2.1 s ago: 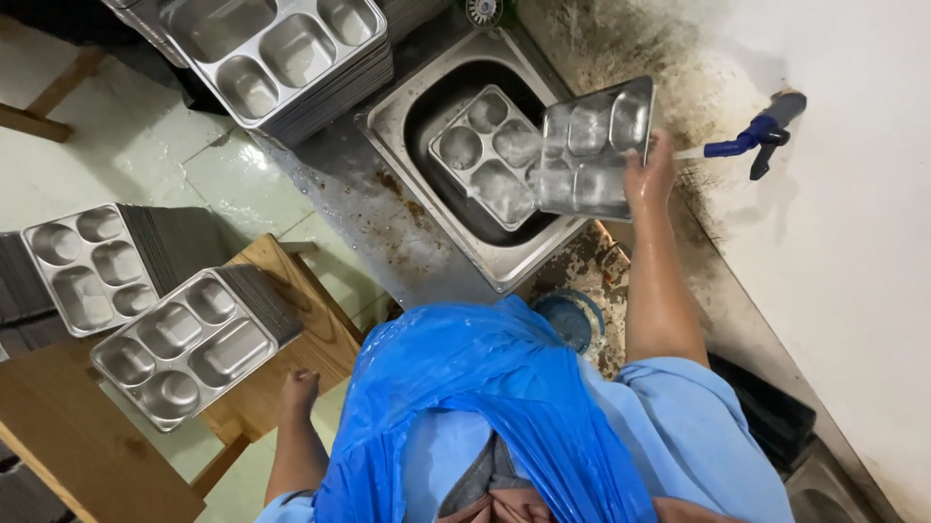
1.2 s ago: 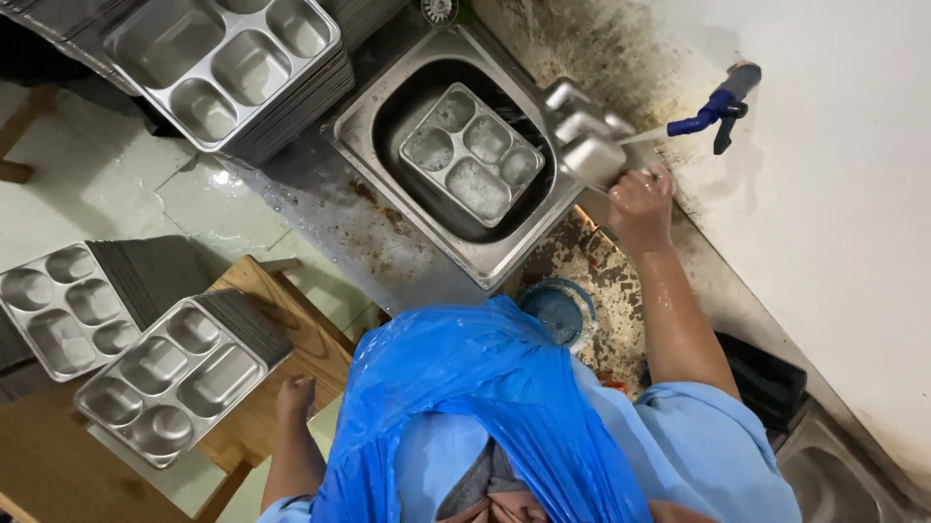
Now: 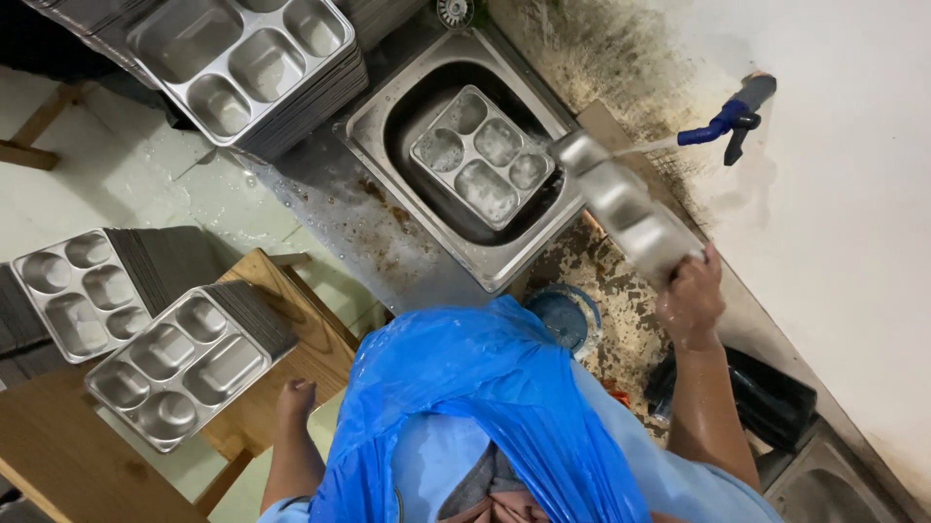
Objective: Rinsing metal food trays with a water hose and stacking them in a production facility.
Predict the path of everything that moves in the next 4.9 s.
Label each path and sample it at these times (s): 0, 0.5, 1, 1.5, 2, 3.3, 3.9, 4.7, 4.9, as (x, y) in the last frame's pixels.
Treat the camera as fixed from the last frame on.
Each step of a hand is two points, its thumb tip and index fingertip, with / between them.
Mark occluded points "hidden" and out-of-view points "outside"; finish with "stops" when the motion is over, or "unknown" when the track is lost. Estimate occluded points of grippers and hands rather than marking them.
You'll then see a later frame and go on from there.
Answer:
steel five-compartment food tray: (628, 212) (564, 147) (562, 155) (605, 220) (546, 221) (181, 374) stops
left hand: (315, 378)/(304, 378) (314, 379)/(302, 379) (318, 375)/(306, 373) (392, 267)/(391, 255) (508, 258)/(512, 252) (257, 414)/(248, 397) (328, 469)/(318, 465) (337, 451)/(331, 449) (336, 445)/(329, 443)
right hand: (661, 275)/(669, 285) (609, 175)/(620, 187) (607, 188)/(621, 193) (648, 263)/(656, 267) (595, 255)/(603, 257) (500, 227)/(500, 229) (511, 184)/(527, 184) (515, 192)/(523, 199) (516, 193)/(522, 199)

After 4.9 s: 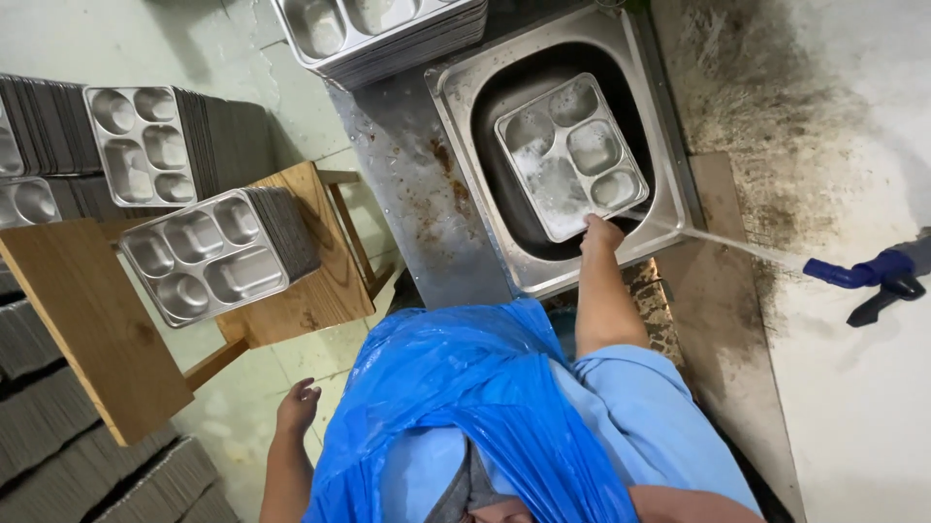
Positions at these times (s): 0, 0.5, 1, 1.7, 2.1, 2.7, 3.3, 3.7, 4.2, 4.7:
steel five-compartment food tray: (570, 155) (577, 157) (579, 150) (686, 180) (688, 217) (645, 204) (621, 211) (639, 274) (674, 310) (670, 275)
left hand: (318, 387)/(313, 380) (319, 381)/(313, 371) (316, 375)/(310, 364) (315, 352)/(313, 343) (321, 353)/(320, 344) (326, 343)/(325, 336) (323, 349)/(322, 342) (327, 339)/(325, 329) (325, 339)/(323, 328) (463, 256)/(473, 238)
right hand: (585, 215)/(589, 224) (595, 209)/(618, 205) (608, 181)/(627, 184) (687, 220)/(685, 238) (731, 267)/(746, 262) (690, 259)/(689, 271) (667, 271)/(666, 275) (690, 325)/(688, 333) (708, 361)/(705, 369) (710, 299)/(720, 305)

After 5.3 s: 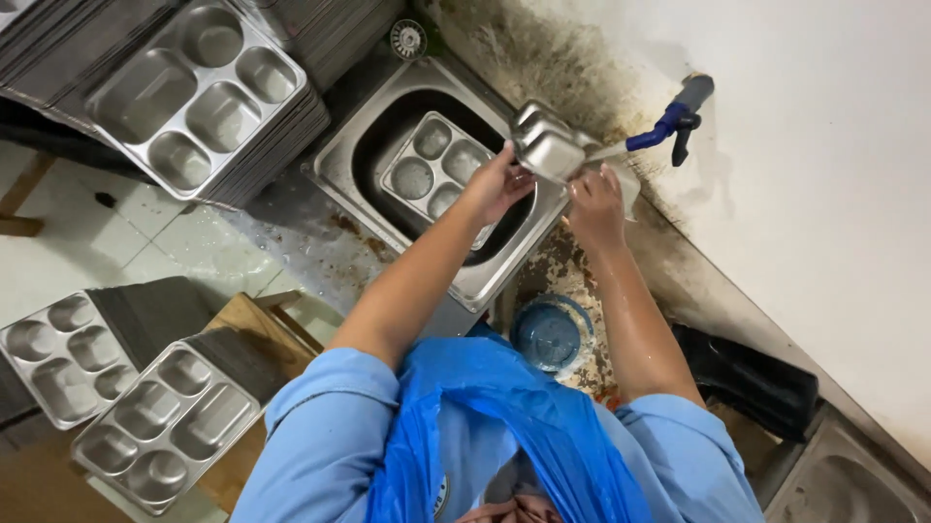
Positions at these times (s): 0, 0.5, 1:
steel five-compartment food tray: (570, 153) (571, 200) (530, 229)
left hand: (512, 143)/(521, 155) (513, 213)/(517, 210) (468, 240)/(474, 234)
right hand: (575, 186)/(573, 191) (561, 261)/(579, 257) (586, 261)/(592, 247)

